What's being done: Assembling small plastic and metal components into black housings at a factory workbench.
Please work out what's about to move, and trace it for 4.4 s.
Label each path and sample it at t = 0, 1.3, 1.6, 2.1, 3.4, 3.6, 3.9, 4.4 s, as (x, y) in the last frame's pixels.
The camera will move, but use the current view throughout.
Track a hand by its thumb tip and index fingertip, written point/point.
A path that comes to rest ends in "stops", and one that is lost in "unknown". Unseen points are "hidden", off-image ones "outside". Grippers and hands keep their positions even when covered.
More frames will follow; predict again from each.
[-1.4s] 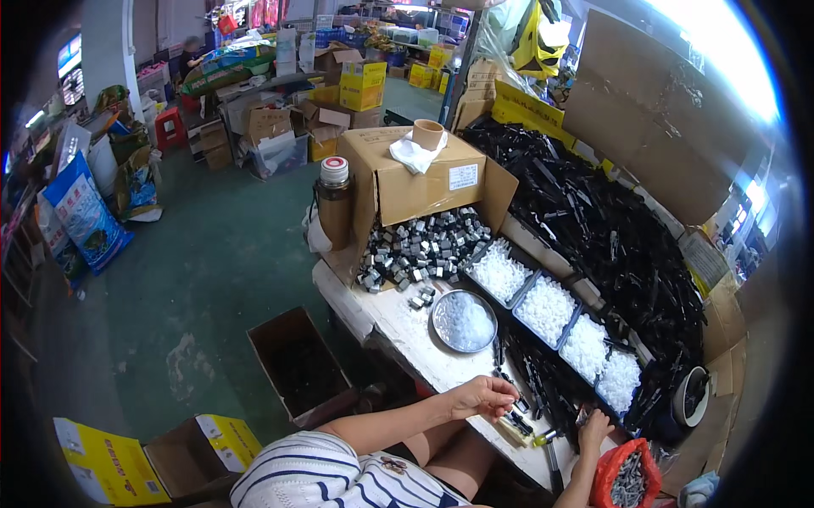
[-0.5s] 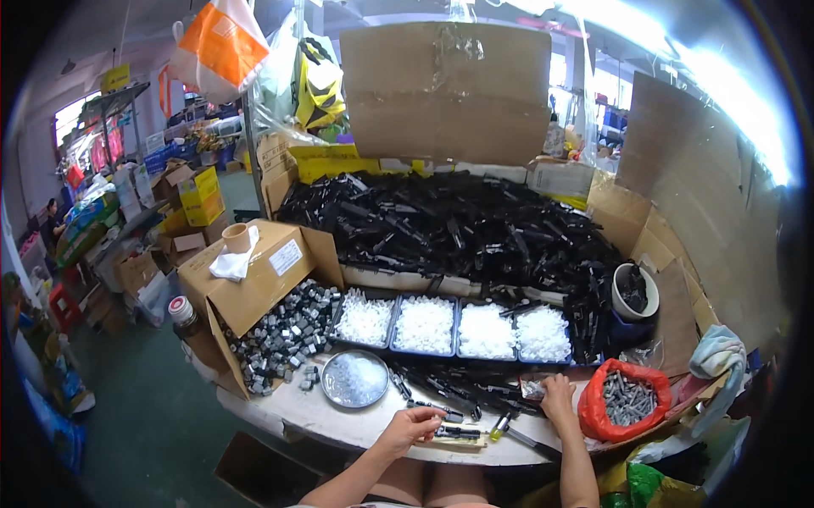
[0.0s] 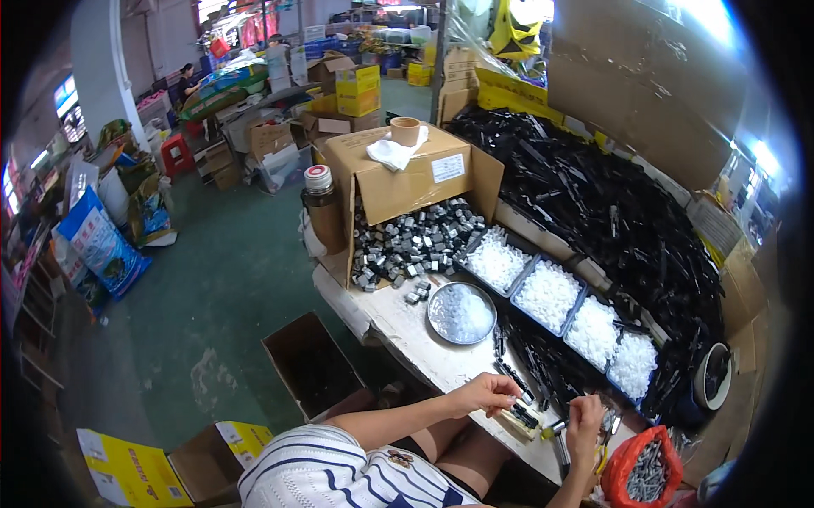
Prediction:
left hand: (514, 401)/(519, 399) (511, 410)/(514, 413) (514, 412)/(516, 415) (510, 420)/(512, 423) (507, 417)/(507, 421) (508, 414)/(508, 419) (513, 413)/(515, 418) (514, 404)/(518, 408)
right hand: (575, 408)/(575, 407) (527, 412)/(527, 410) (527, 411)/(528, 409) (521, 417)/(522, 415) (515, 416)/(515, 412) (519, 417)/(515, 411) (519, 417)/(516, 411) (522, 412)/(521, 405)

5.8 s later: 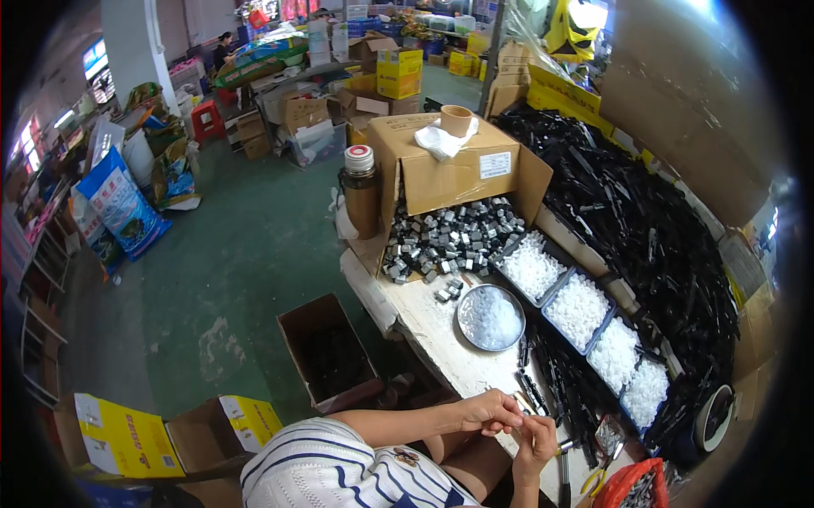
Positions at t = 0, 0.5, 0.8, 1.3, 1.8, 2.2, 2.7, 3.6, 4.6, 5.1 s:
left hand: (520, 420)/(519, 421) (518, 418)/(517, 420) (522, 412)/(522, 414) (527, 409)/(528, 412) (523, 407)/(521, 412) (521, 407)/(518, 411) (526, 415)/(523, 419) (535, 414)/(531, 420) stops

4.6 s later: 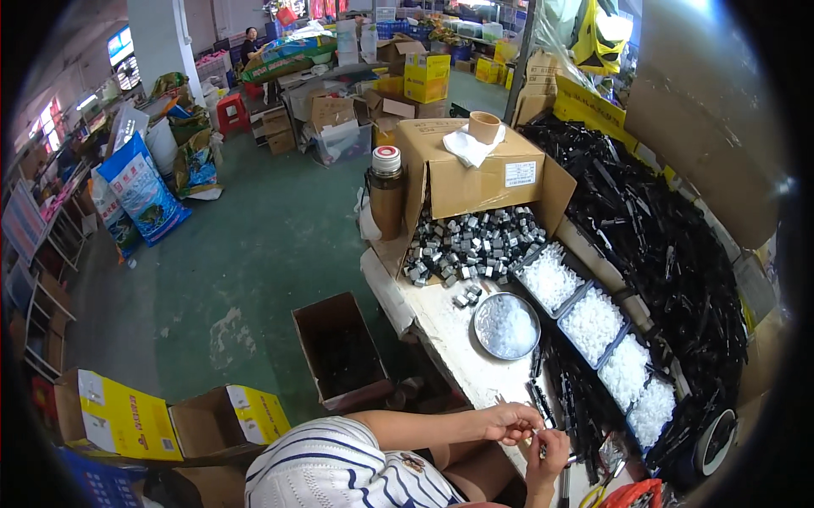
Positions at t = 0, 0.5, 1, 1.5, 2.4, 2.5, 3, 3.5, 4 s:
left hand: (541, 420)/(538, 427) (543, 424)/(540, 429) (545, 429)/(544, 435) (543, 427)/(542, 433) (539, 423)/(537, 427) (539, 423)/(537, 427) (540, 425)/(538, 430) (529, 404)/(531, 402) (524, 431)/(530, 427)

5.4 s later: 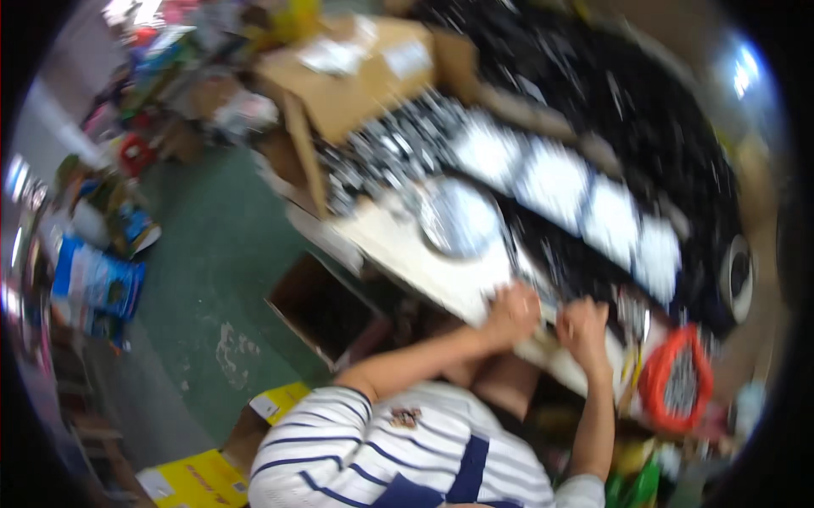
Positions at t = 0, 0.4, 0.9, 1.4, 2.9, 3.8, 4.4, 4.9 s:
left hand: (530, 320)/(531, 316) (534, 327)/(542, 313) (533, 324)/(538, 314) (534, 332)/(540, 324) (499, 155)/(498, 154) (411, 215)/(414, 206) (441, 203)/(442, 199) (443, 197)/(441, 192)
right hand: (561, 321)/(564, 322) (601, 357)/(603, 356) (604, 357)/(607, 356) (681, 379)/(688, 373) (664, 368)/(670, 369) (661, 387)/(666, 381) (664, 395)/(666, 394) (663, 395)/(667, 390)

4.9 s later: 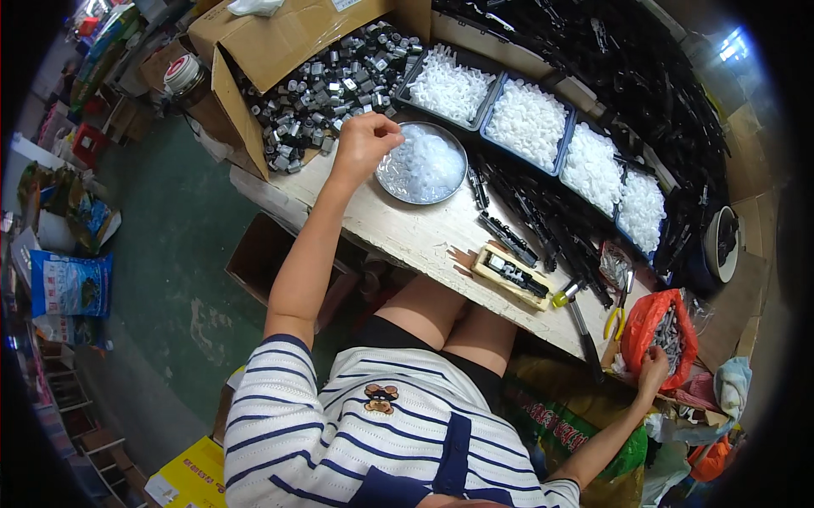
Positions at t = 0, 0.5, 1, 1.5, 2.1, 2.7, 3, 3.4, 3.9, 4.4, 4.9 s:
small gray rod: hidden hidden (609, 299) (539, 292) (533, 287) (555, 294) (545, 290) (539, 285) stops
small white plastic pin: (398, 135) (441, 179) (490, 235) (514, 269) (513, 273) hidden hidden hidden hidden hidden hidden
left hand: (399, 139)/(396, 133) (405, 149)/(404, 147) (483, 230)/(483, 225) (512, 262)/(514, 256) (511, 267)/(513, 260) (508, 272)/(517, 256) (509, 281)/(518, 263) (510, 283)/(519, 263) (511, 284)/(520, 262) (510, 285)/(513, 280) (507, 282)/(515, 279)
right hand: (647, 356)/(651, 351) (646, 353)/(650, 346) (607, 303)/(606, 292) (528, 299)/(536, 287) (526, 297)/(534, 285) (547, 302)/(554, 293) (541, 299)/(547, 287) (536, 293)/(542, 283) (535, 292)/(542, 283) (542, 298)/(545, 285) (542, 306)/(540, 296)

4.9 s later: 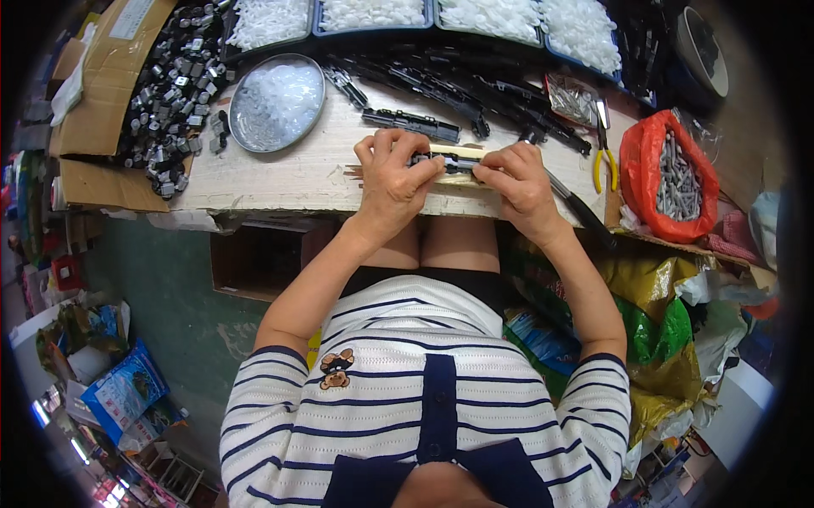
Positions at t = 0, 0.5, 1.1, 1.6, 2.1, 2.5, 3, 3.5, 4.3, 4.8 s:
flat black plastic cover: outside outside outside outside (484, 118) (444, 145) (421, 159) (427, 160) (450, 161) (449, 161)
left hand: (437, 172)/(443, 164) (444, 170)/(449, 161) (430, 174)/(435, 165) (433, 182)/(438, 173) (433, 144)/(439, 120) (395, 150)/(405, 134) (395, 182)/(394, 140) (400, 176)/(400, 150) (393, 170)/(437, 157) (392, 177)/(436, 160)
right hand: (494, 182)/(484, 173) (541, 177)/(538, 159) (581, 97)/(581, 94) outside (495, 132)/(474, 108) (495, 158)/(505, 118) (445, 176)/(441, 148) (447, 175)/(442, 142) (555, 183)/(558, 167) unknown

